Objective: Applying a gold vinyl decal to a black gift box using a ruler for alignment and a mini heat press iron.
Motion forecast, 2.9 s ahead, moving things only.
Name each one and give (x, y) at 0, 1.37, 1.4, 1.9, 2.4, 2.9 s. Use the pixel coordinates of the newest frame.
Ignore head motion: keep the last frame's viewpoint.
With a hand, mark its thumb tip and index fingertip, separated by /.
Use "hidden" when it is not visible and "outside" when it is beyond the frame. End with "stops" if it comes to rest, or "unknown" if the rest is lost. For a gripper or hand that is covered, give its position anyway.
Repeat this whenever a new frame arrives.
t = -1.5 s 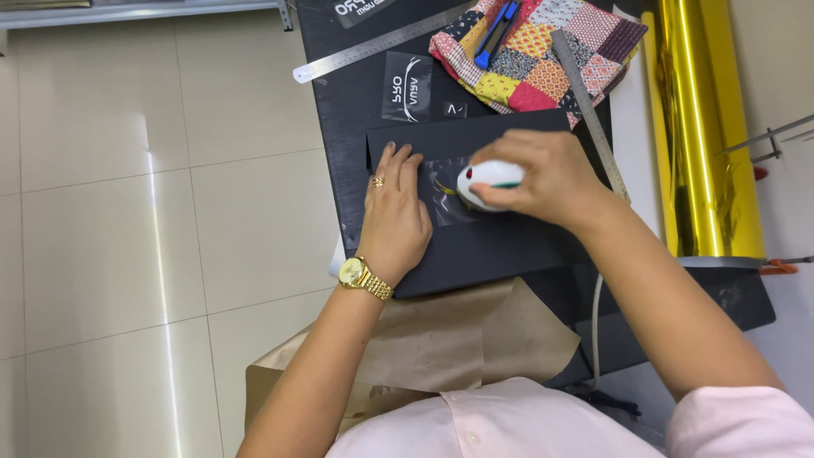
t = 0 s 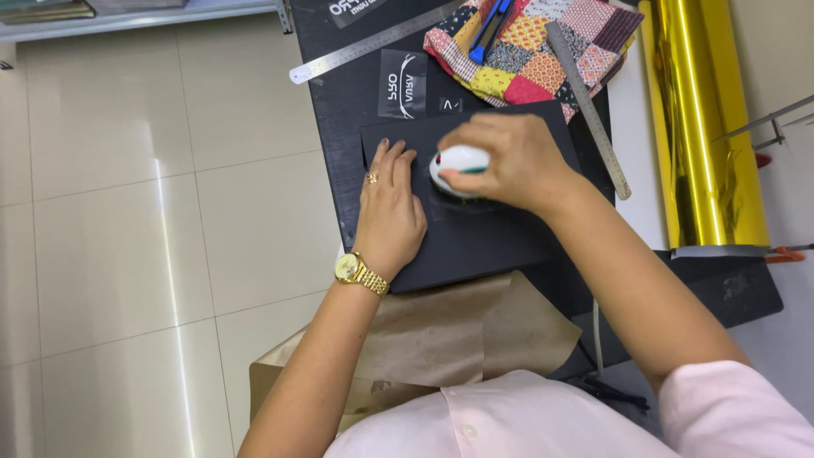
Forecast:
white and teal mini heat press iron: (460, 170) (673, 249) (670, 248) (642, 239) stops
black gift box with gold logo: (471, 210) (475, 190) (475, 190) (475, 190) (470, 192) (461, 200)
left hand: (401, 197)/(415, 154) (405, 190)/(421, 155) (405, 191)/(422, 155) (396, 194)/(387, 167) (377, 251)/(367, 228) (364, 241)/(359, 221)
right hand: (440, 168)/(445, 148) (662, 233)/(673, 219) (659, 232)/(670, 218) (631, 222)/(643, 211) (633, 205)/(621, 191) (579, 184)/(549, 188)

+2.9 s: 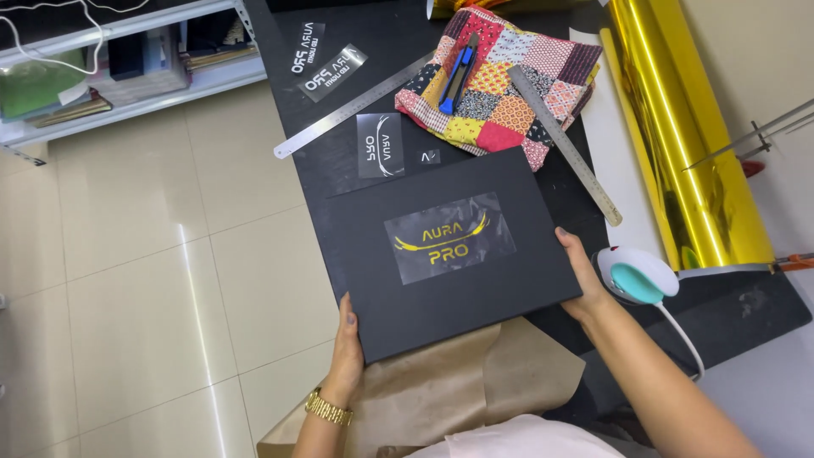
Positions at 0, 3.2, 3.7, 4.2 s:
black gift box with gold logo: (448, 252) (423, 71) (489, 53) (494, 61)
left hand: (350, 313)/(349, 287) (357, 135)/(339, 133) (433, 82)/(403, 96) (332, 186)/(361, 180)

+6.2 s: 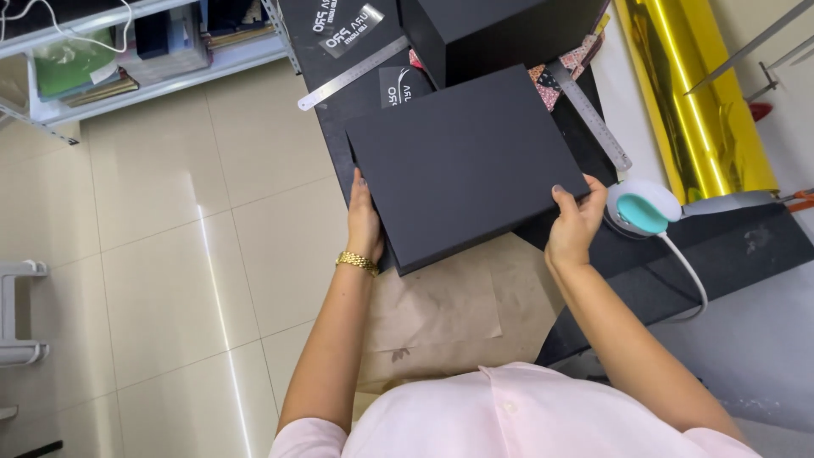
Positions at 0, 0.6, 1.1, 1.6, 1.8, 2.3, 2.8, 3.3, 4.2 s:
black gift box: (464, 169) (468, 172) (477, 195) (476, 186) (475, 182) (467, 187) stops
gold AURA PRO decal on clear film: (402, 87) (402, 87) (402, 87) (402, 87) (405, 93) (389, 33) (459, 156) (470, 188) (475, 178)
left hand: (361, 182)/(356, 170) (392, 261)/(394, 270) (411, 294)/(389, 298) (382, 88)/(393, 60) (388, 80)/(399, 67) (367, 32)/(373, 32) (424, 161)/(427, 177) (397, 190)/(424, 202) (416, 184)/(416, 167)
right hand: (553, 187)/(578, 177) (566, 209)/(573, 207) (581, 231)/(593, 220) (574, 223)/(590, 206) (548, 238)/(594, 202) (552, 245)/(602, 196) (548, 165)/(517, 160) (515, 203)/(518, 175) (521, 191)/(530, 178)

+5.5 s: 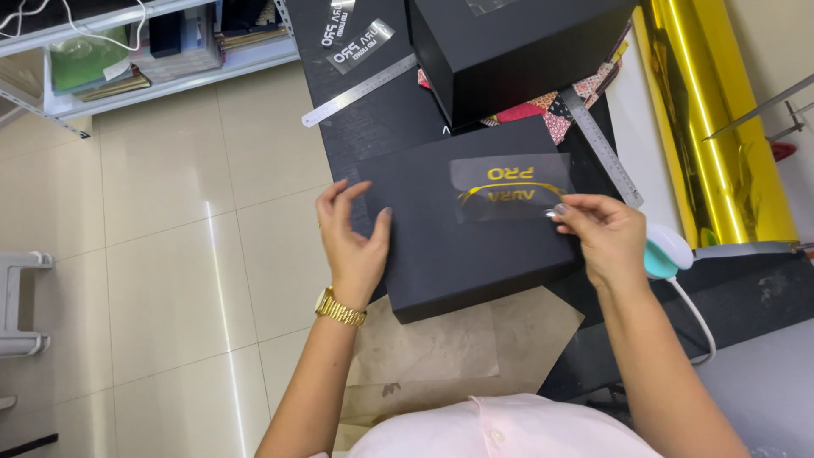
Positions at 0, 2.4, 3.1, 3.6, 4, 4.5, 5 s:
gold AURA PRO decal on clear film: (510, 187) (464, 243) (497, 207) (484, 204) (490, 210) (490, 194) (490, 201)
right hand: (556, 210)/(567, 196) (521, 247)/(523, 232) (559, 208)/(556, 202) (537, 213)/(541, 199) (522, 181)/(527, 165) (531, 223)/(541, 188) (544, 217)/(546, 196)

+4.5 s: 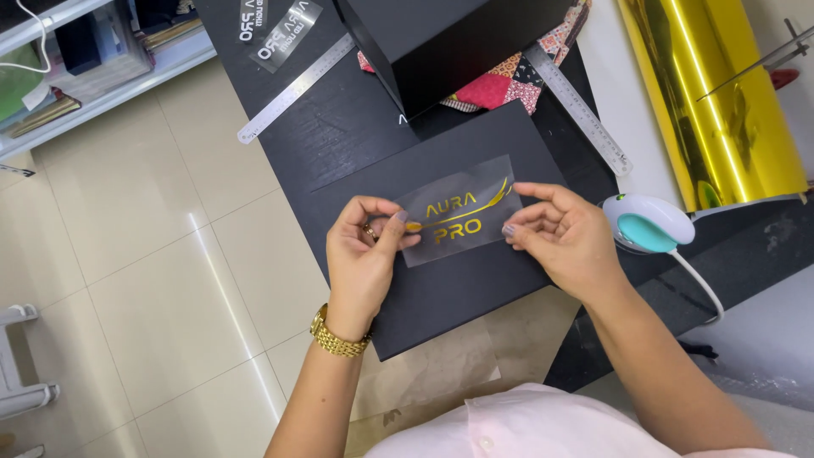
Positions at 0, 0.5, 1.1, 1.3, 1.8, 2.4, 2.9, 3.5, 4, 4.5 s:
black gift box: (445, 229) (445, 229) (445, 229) (445, 229) (445, 229) (445, 229) (445, 197) stops
gold AURA PRO decal on clear film: (457, 212) (458, 218) (459, 220) (457, 220) (453, 219) (444, 213) (445, 198) (451, 208) stops
left hand: (401, 216)/(399, 212) (401, 212)/(400, 217) (399, 213)/(396, 217) (398, 213)/(393, 215) (390, 211)/(387, 215) (372, 235)/(300, 208) (399, 244)/(293, 190) (398, 250)/(304, 206) (408, 262)/(327, 245) (403, 256)/(327, 247)
right hand: (509, 236)/(515, 190) (524, 221)/(523, 197) (522, 223)/(520, 203) (520, 223)/(523, 202) (520, 224)/(520, 213) (534, 193)/(563, 152) (533, 199)/(566, 168) (521, 211)/(571, 162) (515, 223)/(559, 145) (515, 231)/(492, 161)

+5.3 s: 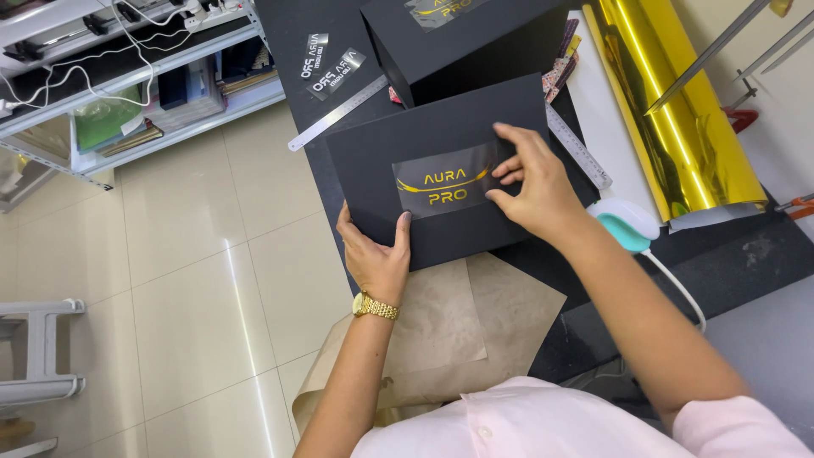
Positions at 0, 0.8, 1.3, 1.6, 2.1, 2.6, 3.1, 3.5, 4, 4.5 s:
right hand: (492, 197)/(495, 133) (498, 196)/(513, 182) (499, 194)/(516, 186) (499, 191)/(517, 186) (498, 193)/(517, 190) stops

